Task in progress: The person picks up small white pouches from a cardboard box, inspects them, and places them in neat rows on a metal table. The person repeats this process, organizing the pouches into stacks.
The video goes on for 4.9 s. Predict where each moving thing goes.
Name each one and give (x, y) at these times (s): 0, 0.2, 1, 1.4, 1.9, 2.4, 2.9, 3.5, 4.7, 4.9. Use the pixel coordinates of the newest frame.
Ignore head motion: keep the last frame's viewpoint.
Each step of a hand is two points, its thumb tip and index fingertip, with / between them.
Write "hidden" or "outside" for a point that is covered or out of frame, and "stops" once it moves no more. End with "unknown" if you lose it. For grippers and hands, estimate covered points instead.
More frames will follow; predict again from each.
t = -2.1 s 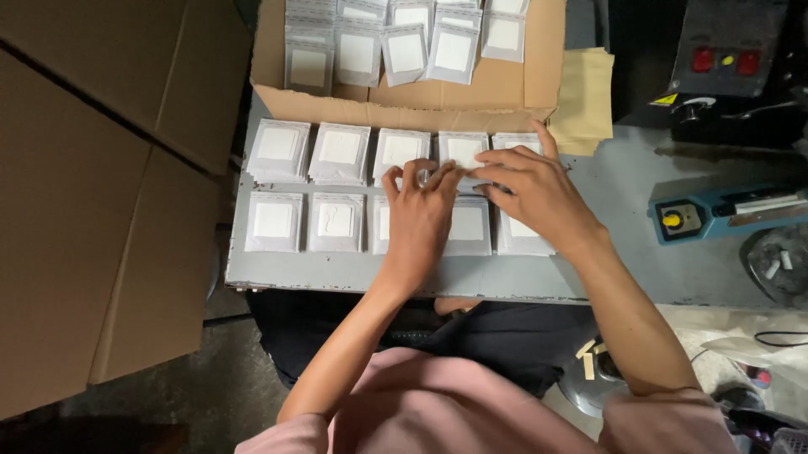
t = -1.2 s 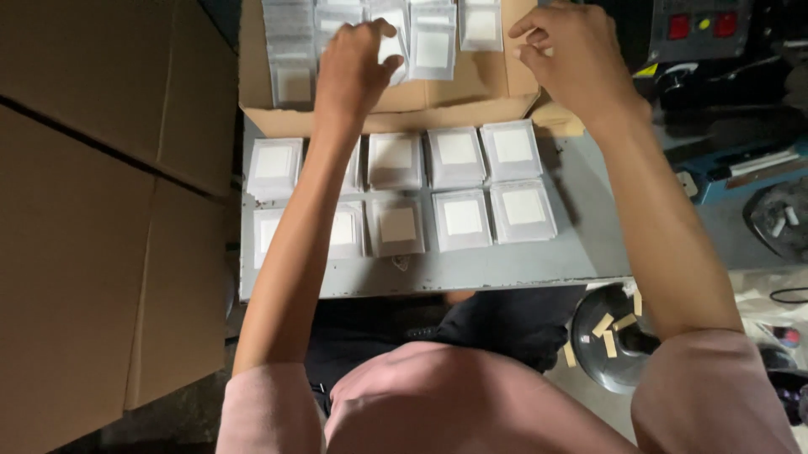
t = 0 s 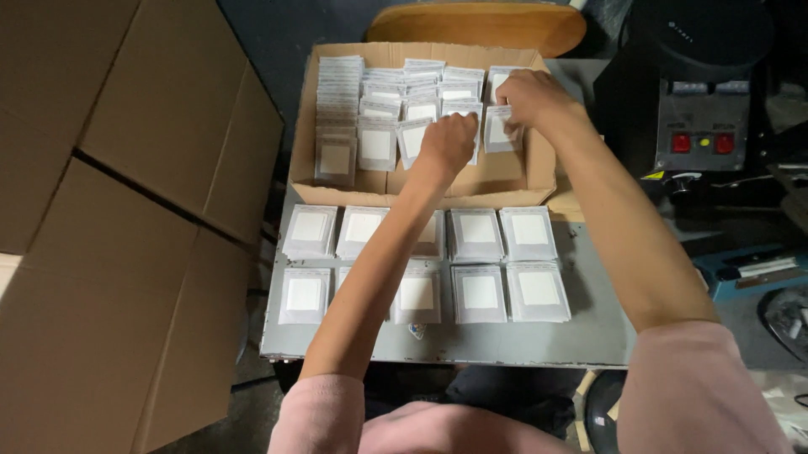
small stack of white pouches: (501, 129) (497, 121) (492, 144) (475, 123) (475, 119) (455, 125) (465, 135) (469, 138) (482, 156) (483, 155)
left hand: (453, 134)/(465, 133) (492, 136)/(477, 97) (477, 147)/(472, 139) (465, 129)/(460, 122) (482, 132)/(454, 131) (443, 124)/(444, 141) (454, 138)/(448, 149) (464, 141)/(452, 150) (466, 143)/(464, 146) (464, 142)/(466, 146)
right hand: (517, 133)/(509, 118) (505, 128)/(503, 117) (491, 123)/(490, 125) (475, 148)/(473, 132) (473, 131)/(475, 134) (477, 138)/(474, 151) (479, 137)/(489, 149) (465, 145)/(472, 152) (473, 141)/(473, 142) (476, 129)/(477, 140)

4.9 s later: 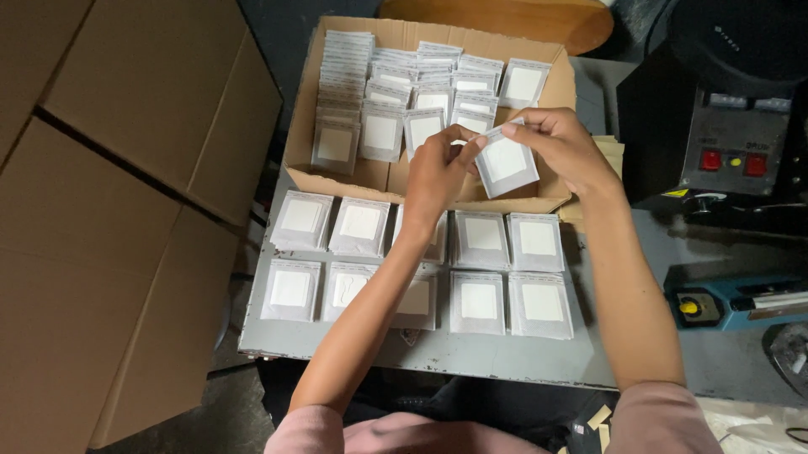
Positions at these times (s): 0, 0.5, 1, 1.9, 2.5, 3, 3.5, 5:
small stack of white pouches: (505, 159) (505, 167) (486, 152) (470, 125) (498, 126) (495, 132) (506, 116) (494, 141)
left hand: (484, 143)/(485, 146) (483, 146)/(485, 155) (455, 128)/(465, 141) (461, 123)/(453, 116) (500, 170)/(481, 136) (466, 124)/(479, 144) (495, 175)/(484, 157) (486, 152)/(479, 156)
right hand: (499, 129)/(499, 141) (490, 144)/(495, 139) (507, 118)/(503, 123) (491, 146)/(492, 146) (503, 122)/(512, 134) (491, 149)/(498, 130) (508, 129)/(511, 108) (510, 132)/(519, 99)

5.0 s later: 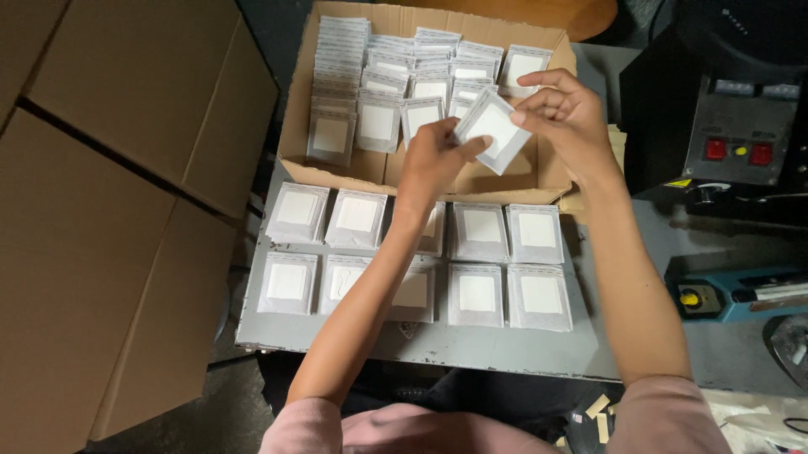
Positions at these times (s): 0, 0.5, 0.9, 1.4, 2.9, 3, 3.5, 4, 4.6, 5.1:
small stack of white pouches: (492, 130) (490, 125) (495, 146) (487, 134) (480, 107) (485, 108) (482, 117) (477, 113) (465, 106) (486, 126)
left hand: (485, 141)/(478, 145) (476, 123)/(464, 120) (489, 137)/(482, 136) (473, 117)/(474, 119) (483, 141)/(459, 120) (489, 151)/(461, 118) (483, 134)/(461, 127) (478, 125)/(454, 120) (470, 115)/(451, 112) (485, 129)/(458, 128)
right hand: (509, 120)/(519, 86) (512, 112)/(514, 96) (492, 129)/(500, 128) (493, 140)/(507, 143) (496, 129)/(504, 139) (492, 137)/(507, 136) (496, 133)/(500, 109) (488, 147)/(499, 144) (489, 152)/(488, 152) (499, 125)/(521, 146)

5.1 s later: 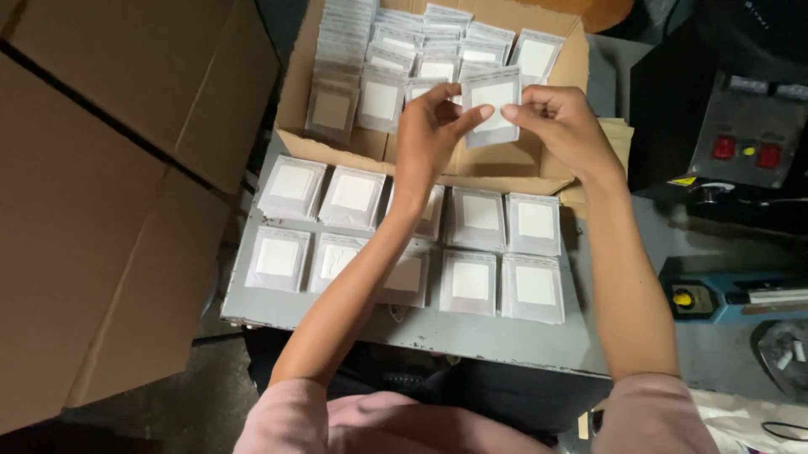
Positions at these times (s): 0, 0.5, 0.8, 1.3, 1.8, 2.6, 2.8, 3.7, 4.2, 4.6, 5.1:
small stack of white pouches: (491, 106) (494, 106) (488, 109) (491, 114) (528, 150) (474, 286) stops
left hand: (491, 108)/(463, 106) (484, 104)/(478, 120) (485, 112)/(479, 125) (476, 113)/(439, 131) (496, 167)/(457, 179) (453, 296)/(444, 285) (450, 293)/(442, 283) (435, 300)/(437, 280) (432, 302)/(438, 284) (431, 307)/(437, 291) (427, 292)/(433, 284)
right hand: (505, 106)/(526, 129) (519, 104)/(520, 112) (514, 112)/(521, 109) (533, 118)/(546, 124) unknown

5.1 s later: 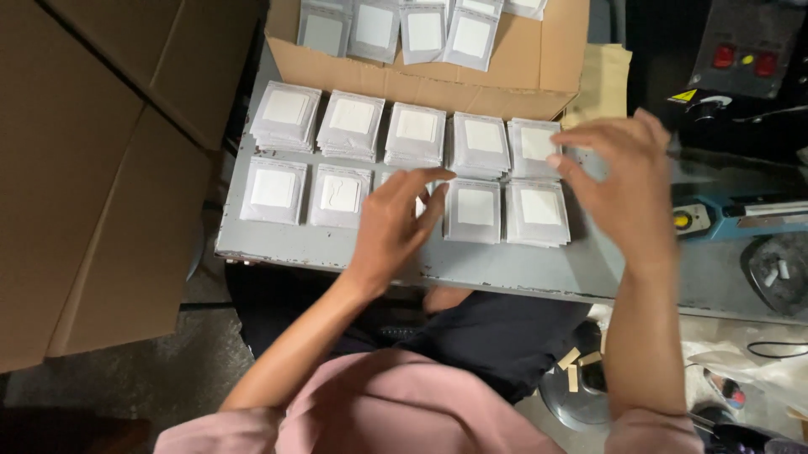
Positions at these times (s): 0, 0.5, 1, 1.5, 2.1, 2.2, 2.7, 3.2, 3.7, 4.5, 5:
small stack of white pouches: (525, 5) (525, 5) outside outside outside outside outside outside outside outside outside
left hand: (442, 188)/(449, 175) outside outside outside outside outside outside outside (496, 21)/outside (488, 18)/(474, 28) outside/(474, 3)
right hand: (549, 162)/(556, 141) (557, 22)/(560, 10) outside outside outside outside outside outside outside outside outside

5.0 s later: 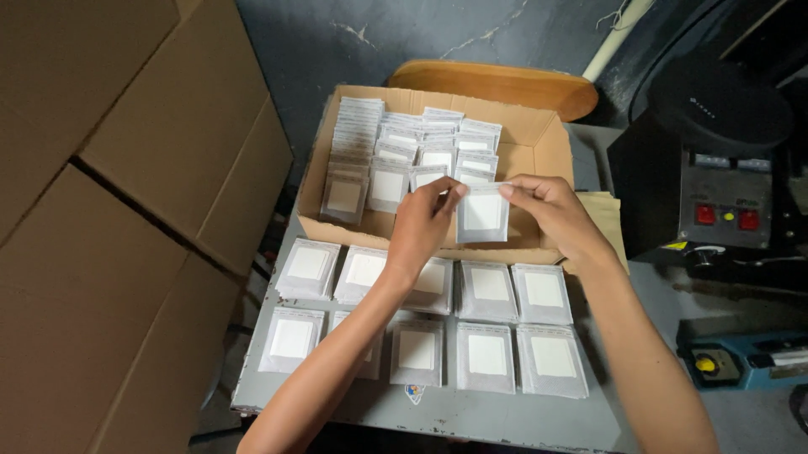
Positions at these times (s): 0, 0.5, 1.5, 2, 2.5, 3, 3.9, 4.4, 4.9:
small stack of white pouches: (482, 212) (495, 209) (483, 192) (491, 194) (488, 203) (478, 186) (477, 196) (483, 208) (489, 211)
left hand: (463, 191)/(469, 198) (477, 211)/(470, 207) (476, 211)/(461, 199) (475, 220)/(464, 217) (476, 202)/(466, 207) (462, 185)/(454, 200) (473, 201)/(457, 183) (477, 221)/(468, 205) (476, 212)/(472, 212)
right hand: (497, 187)/(489, 195) (497, 191)/(495, 187) (495, 186)/(495, 198) (492, 192)/(496, 197) (485, 211)/(483, 205) (491, 196)/(478, 213) (493, 192)/(497, 197) (490, 199)/(493, 180) (499, 197)/(503, 166)

